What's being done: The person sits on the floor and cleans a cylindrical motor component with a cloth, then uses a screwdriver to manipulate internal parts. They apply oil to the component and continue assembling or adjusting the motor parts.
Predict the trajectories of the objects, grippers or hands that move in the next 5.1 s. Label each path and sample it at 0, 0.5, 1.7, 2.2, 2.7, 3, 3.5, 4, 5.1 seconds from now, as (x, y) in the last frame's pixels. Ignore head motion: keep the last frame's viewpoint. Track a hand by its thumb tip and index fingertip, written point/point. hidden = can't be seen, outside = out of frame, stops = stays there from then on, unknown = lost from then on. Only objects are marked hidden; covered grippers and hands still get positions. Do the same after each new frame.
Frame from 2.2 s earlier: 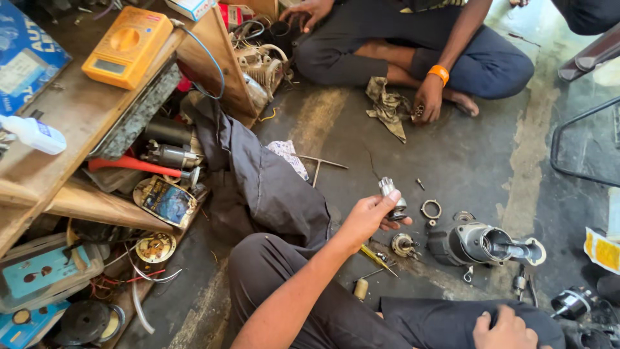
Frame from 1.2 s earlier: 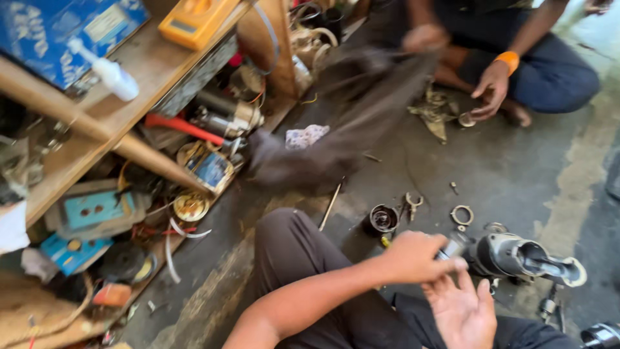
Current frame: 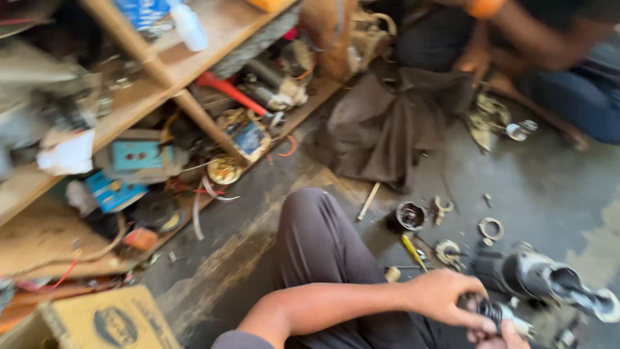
metal starter drive pinion: (500, 316) (495, 318) (481, 311) (470, 311) (474, 312) (476, 314) (483, 314) (481, 309) (472, 300)
left hand: (485, 328)/(480, 303) (479, 321)/(504, 299) (474, 315)/(483, 294) (458, 309)/(466, 291) (464, 312)/(473, 294) (466, 313)/(474, 296) (471, 310)/(476, 295) (478, 305)/(482, 292) (483, 293)/(453, 293)
right hand: (496, 309)/(492, 292) (492, 332)/(494, 310) (482, 329)/(482, 311) (472, 320)/(476, 308) (477, 325)/(483, 309) (480, 330)/(483, 314) (478, 330)/(502, 321) (481, 320)/(491, 306) (468, 297)/(475, 291)

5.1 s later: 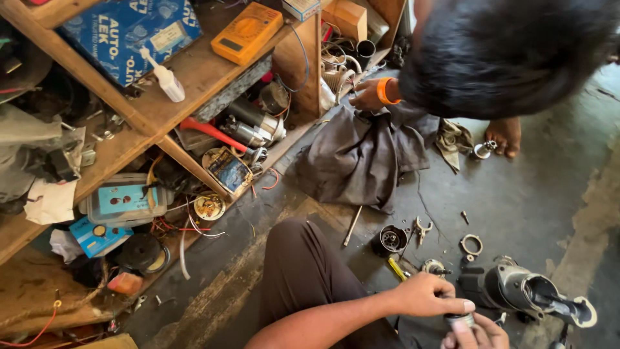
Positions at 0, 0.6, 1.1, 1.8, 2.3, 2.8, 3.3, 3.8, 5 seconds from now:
metal starter drive pinion: (460, 319) (455, 325) (456, 333) (473, 332) (443, 334) (451, 345) (465, 346) (463, 348) outside
left hand: (468, 310)/(441, 313) (464, 314)/(438, 310) (458, 305)/(451, 312) (458, 347)/(475, 316) outside/(444, 348) outside/(456, 345) outside/(465, 330) outside/(463, 330) outside
right hand: (457, 316)/(463, 309) (433, 312)/(459, 308) (437, 325)/(466, 318) (495, 331)/(492, 330) (454, 346)/(455, 328) outside/(469, 338) outside outside outside

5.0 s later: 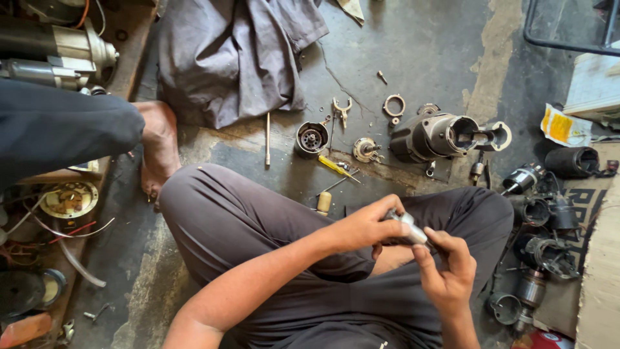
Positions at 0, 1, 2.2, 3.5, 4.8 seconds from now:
metal starter drive pinion: (406, 228) (411, 232) (409, 236) (395, 225) (465, 326)
left hand: (406, 226)/(403, 219) (416, 235)/(410, 222) (419, 244)/(414, 227) (401, 223)/(400, 217) (451, 338)/(461, 294)
right hand: (417, 248)/(429, 234) (427, 250)/(431, 239) (432, 244)/(426, 251) (413, 246)/(416, 239) outside/(493, 331)

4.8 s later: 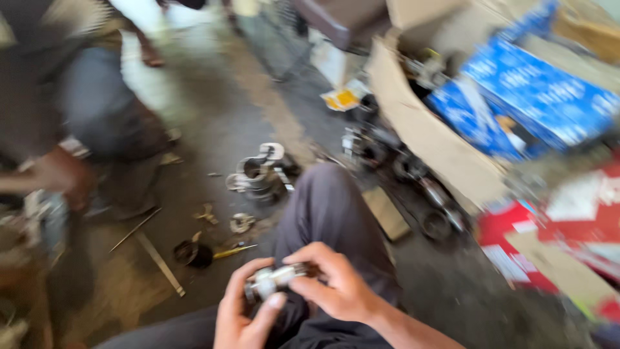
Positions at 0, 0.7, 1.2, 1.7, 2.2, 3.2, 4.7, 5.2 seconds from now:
metal starter drive pinion: (276, 279) (277, 176) (161, 190) (196, 199) (213, 212) (221, 229) (205, 207) (202, 208)
left hand: (281, 295)/(268, 262) (260, 203)/(243, 177) (152, 196)/(139, 194) (197, 208)/(188, 199) (211, 228)/(207, 221) (219, 244)/(214, 237) (196, 210)/(190, 202) (199, 217)/(188, 203)
right hand: (298, 283)/(293, 266) (298, 156)/(306, 153) (154, 171)/(175, 179) (191, 185)/(204, 189) (214, 197)/(228, 202) (219, 213)/(232, 219) (218, 199)/(212, 200) (211, 192)/(208, 215)

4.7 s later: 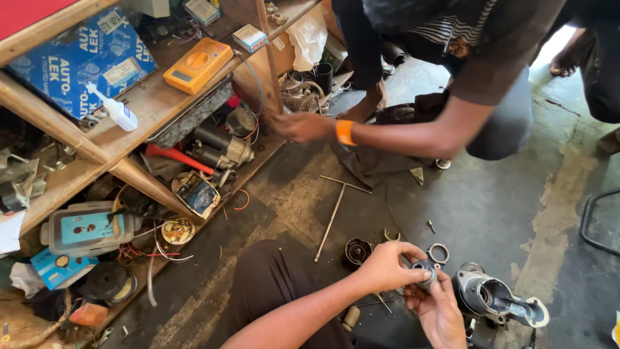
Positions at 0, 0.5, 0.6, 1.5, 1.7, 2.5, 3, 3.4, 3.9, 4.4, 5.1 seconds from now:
metal starter drive pinion: (423, 274) (429, 283) (430, 285) (425, 274) (425, 275) (424, 274) (424, 276) (426, 285) (425, 276) stops
left hand: (425, 278)/(422, 259) (426, 294)/(428, 267) (428, 294)/(429, 268) (431, 288)/(422, 260) (431, 291)/(424, 262) (431, 291)/(421, 261) (432, 294)/(421, 262) (434, 300)/(428, 269) (428, 293)/(427, 263) stops
right hand: (436, 281)/(428, 270) (448, 279)/(421, 286) (449, 278)/(422, 293) (435, 280)/(414, 273) (429, 277)/(413, 271) (436, 279)/(410, 280) (433, 286)/(416, 263) (430, 282)/(411, 278) (434, 285)/(418, 264) (436, 280)/(413, 270) (433, 280)/(415, 281)

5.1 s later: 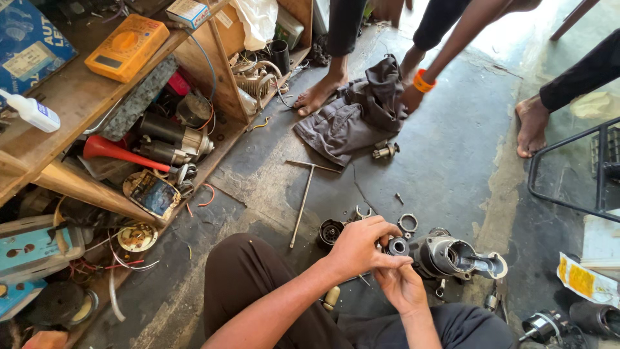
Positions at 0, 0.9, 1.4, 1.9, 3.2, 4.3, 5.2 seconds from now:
metal starter drive pinion: (397, 249) (425, 240) (421, 244) (418, 255) (416, 254) (389, 250) (386, 253)
left hand: (406, 263)/(396, 237) (400, 235)/(410, 233) (403, 241)/(407, 229) (406, 246)/(404, 239) (409, 254)/(410, 238) (394, 231)/(375, 249) (392, 236)/(378, 244)
right hand: (405, 249)/(389, 252) (431, 245)/(444, 232) (446, 253)/(435, 248) (435, 265)/(433, 249) (445, 257)/(432, 283) (398, 254)/(395, 249) (391, 260)/(397, 253)

